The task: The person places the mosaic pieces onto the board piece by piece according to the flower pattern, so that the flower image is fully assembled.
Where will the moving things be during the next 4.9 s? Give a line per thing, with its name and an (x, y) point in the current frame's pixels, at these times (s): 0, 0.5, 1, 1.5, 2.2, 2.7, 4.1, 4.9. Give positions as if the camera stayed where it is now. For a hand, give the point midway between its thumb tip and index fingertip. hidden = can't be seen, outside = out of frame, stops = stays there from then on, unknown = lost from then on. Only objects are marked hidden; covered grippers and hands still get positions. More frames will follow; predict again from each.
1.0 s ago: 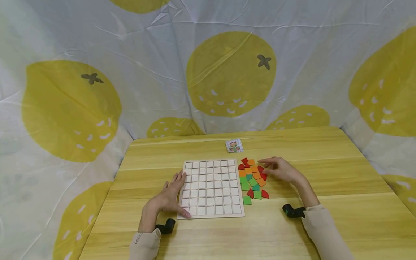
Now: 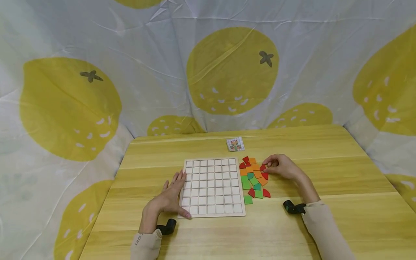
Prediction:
red quarter-circle tile: (263, 168) (254, 164) (228, 165) (220, 169) stops
right hand: (260, 168) (251, 165) (225, 166) (216, 170) (215, 170) (216, 169) (249, 159) (243, 157)

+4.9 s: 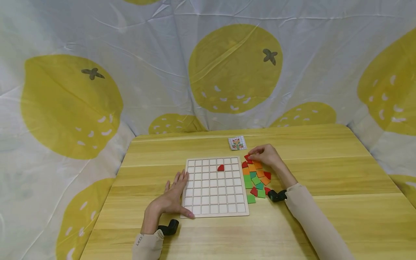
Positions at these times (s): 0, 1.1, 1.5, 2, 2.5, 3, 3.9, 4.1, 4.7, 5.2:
red triangle tile: (250, 162) (251, 158) (249, 159) (251, 158) (251, 159) (239, 158) (214, 167) stops
right hand: (245, 156) (247, 160) (246, 161) (247, 160) (248, 161) (235, 160) (209, 169) (210, 168) (210, 168) (218, 160)

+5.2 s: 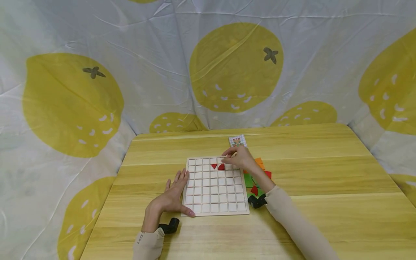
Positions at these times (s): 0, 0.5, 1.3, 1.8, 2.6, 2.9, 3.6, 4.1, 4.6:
red quarter-circle tile: (246, 154) (246, 154) (248, 154) (248, 155) (248, 155) (248, 155) (222, 159) (208, 165) (207, 168)
right hand: (218, 159) (244, 154) (244, 155) (244, 156) (244, 157) (244, 157) (216, 161) (203, 168) (202, 169)

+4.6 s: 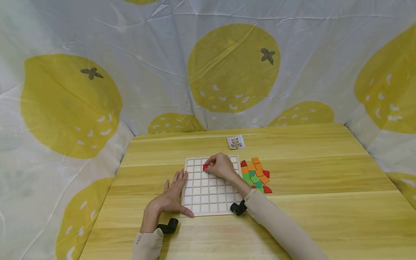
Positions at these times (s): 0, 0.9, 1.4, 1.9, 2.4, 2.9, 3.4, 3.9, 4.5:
right hand: (201, 169) (200, 169) (211, 163) (249, 157) (253, 162) (255, 161) (256, 158) (253, 161) (253, 159)

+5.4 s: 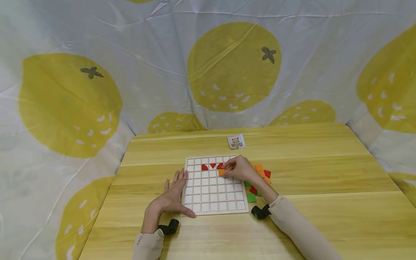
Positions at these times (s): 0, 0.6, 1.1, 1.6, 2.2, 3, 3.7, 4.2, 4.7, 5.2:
orange square tile: (259, 168) (259, 168) (259, 168) (259, 168) (260, 168) (260, 163) (247, 164) (217, 170) (215, 173) (214, 173)
right hand: (219, 174) (218, 174) (220, 169) (251, 163) (256, 169) (257, 164) (243, 165) (213, 172) (211, 174) (210, 174)

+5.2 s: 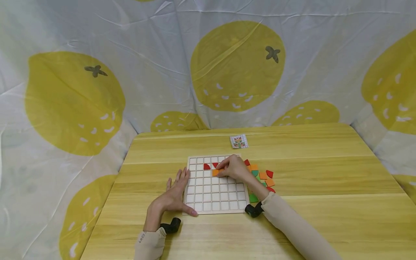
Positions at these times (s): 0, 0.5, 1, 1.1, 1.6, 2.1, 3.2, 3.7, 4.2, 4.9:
orange square tile: (254, 168) (254, 168) (254, 167) (254, 167) (253, 167) (254, 166) (247, 164) (217, 171) (211, 172) (208, 173)
right hand: (212, 173) (212, 172) (239, 161) (244, 161) (249, 169) (250, 165) (245, 165) (215, 172) (207, 175) (205, 174)

